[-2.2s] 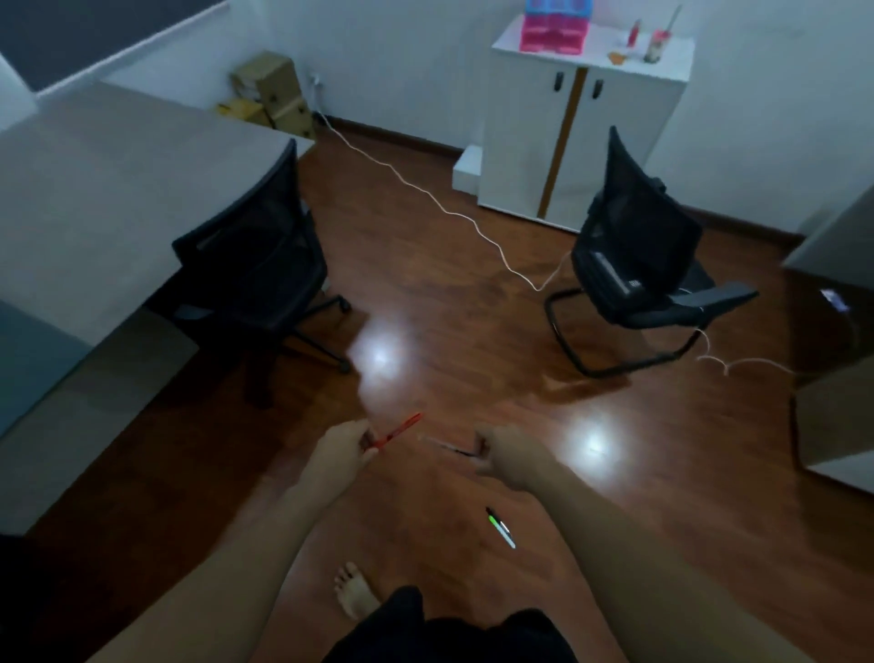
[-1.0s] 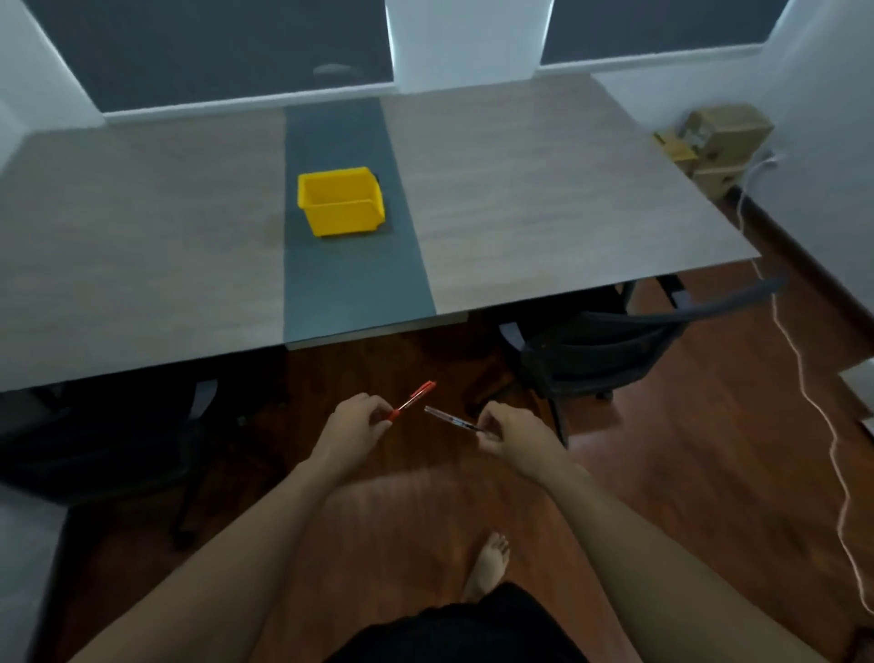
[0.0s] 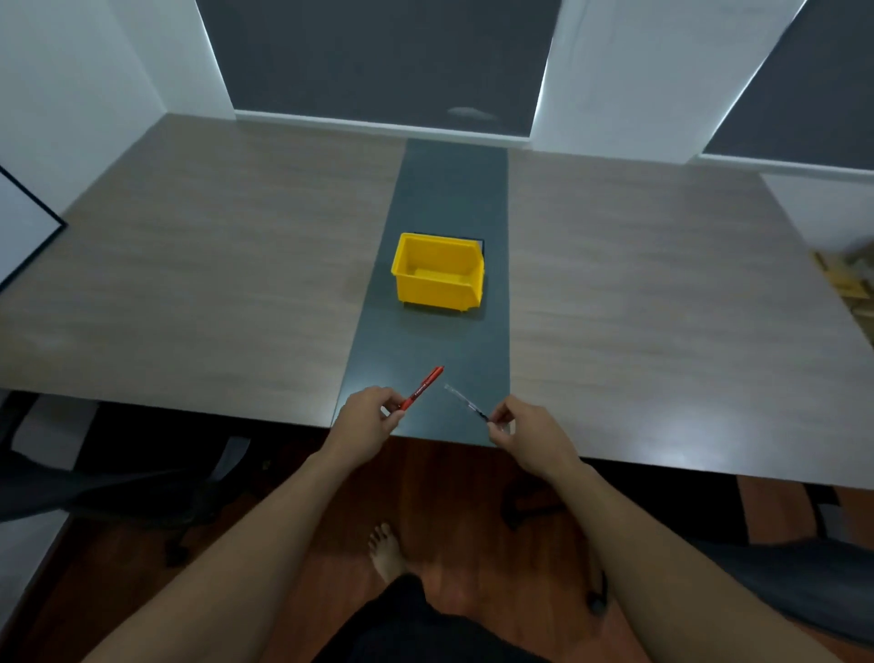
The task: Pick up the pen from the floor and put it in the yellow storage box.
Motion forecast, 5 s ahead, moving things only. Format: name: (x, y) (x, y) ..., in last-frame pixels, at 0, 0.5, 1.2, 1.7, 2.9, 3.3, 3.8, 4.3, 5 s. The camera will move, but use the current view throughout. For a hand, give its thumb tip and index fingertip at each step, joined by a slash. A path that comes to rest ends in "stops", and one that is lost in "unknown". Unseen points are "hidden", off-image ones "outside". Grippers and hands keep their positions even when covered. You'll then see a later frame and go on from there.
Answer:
red pen: (422, 387) (399, 291) (429, 263) (441, 271) hidden hidden hidden hidden hidden
clear pen with dark grip: (468, 403) (441, 307) (471, 266) (459, 274) (447, 278) (447, 278) hidden hidden hidden
left hand: (400, 413)/(402, 407) (380, 307)/(381, 303) (410, 259)/(412, 261) (423, 262)/(428, 266) (422, 289)/(425, 286) (439, 362)/(446, 359) (525, 470)/(533, 468) outside outside
right hand: (491, 427)/(497, 425) (456, 330)/(461, 329) (483, 273)/(483, 272) (473, 273)/(471, 272) (503, 327)/(506, 325) (521, 425)/(522, 422) (602, 619)/(600, 611) outside outside

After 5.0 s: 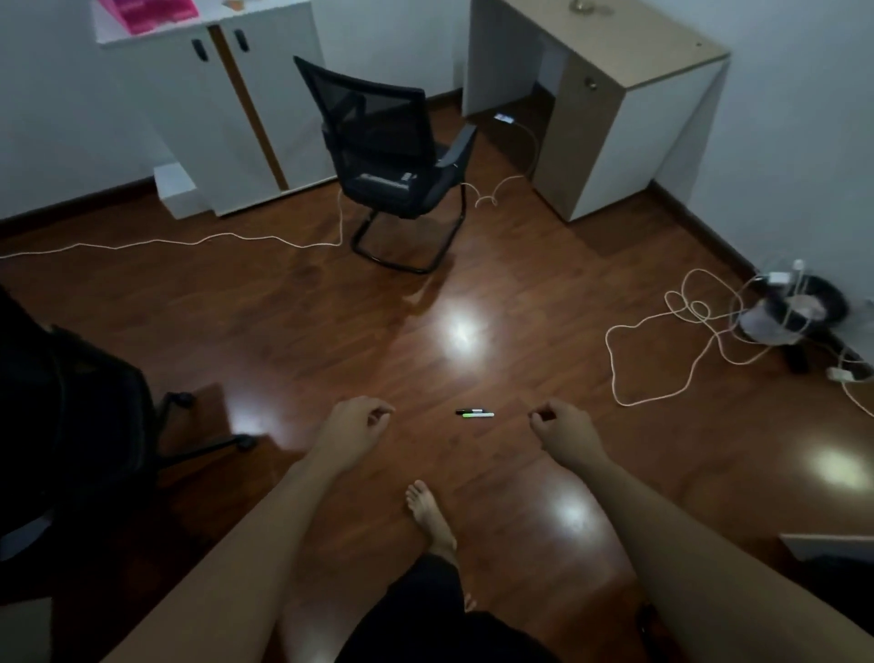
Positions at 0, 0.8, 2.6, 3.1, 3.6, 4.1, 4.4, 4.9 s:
black marker with white label: (471, 410) (471, 410) hidden hidden (459, 307) (414, 315) (391, 353) (348, 454)
white pen with green cap: (478, 416) (478, 416) (477, 424) (481, 383) (489, 308) (453, 286) (429, 304) (370, 391)
left hand: (387, 414)/(393, 411) (448, 322)/(451, 328) unknown
right hand: (535, 420)/(532, 423) (542, 351)/(541, 352) (488, 421)/(489, 416) unknown

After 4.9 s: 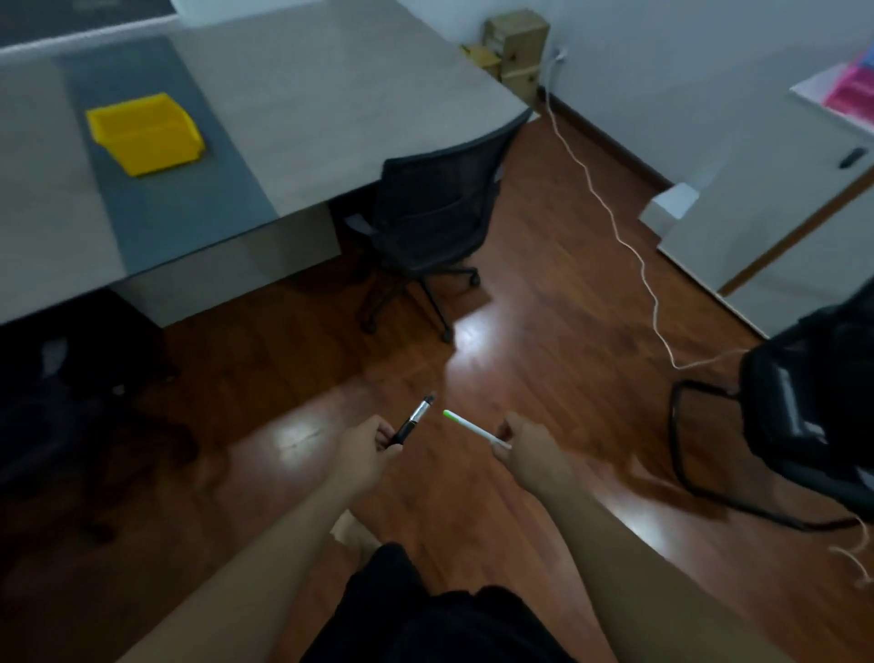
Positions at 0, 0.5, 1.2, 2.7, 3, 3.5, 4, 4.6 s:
black marker with white label: (412, 420) (254, 345) (138, 313) (95, 108) (84, 98) (101, 95) (126, 112) (123, 108)
white pen with green cap: (475, 429) (299, 335) (188, 287) (178, 96) (163, 77) (148, 74) (139, 97) (124, 95)
left hand: (399, 448)/(392, 441) (249, 379)/(239, 369) (138, 344)/(131, 334) (94, 135)/(90, 128) (81, 123)/(81, 116) (85, 104)/(92, 105) (113, 115)/(121, 117) (113, 114)/(115, 117)
right hand: (492, 445)/(499, 434) (328, 352)/(335, 345) (225, 302)/(227, 295) (208, 121)/(211, 117) (197, 103)/(199, 99) (178, 94)/(181, 93) (162, 109)/(166, 112) (160, 105)/(166, 110)

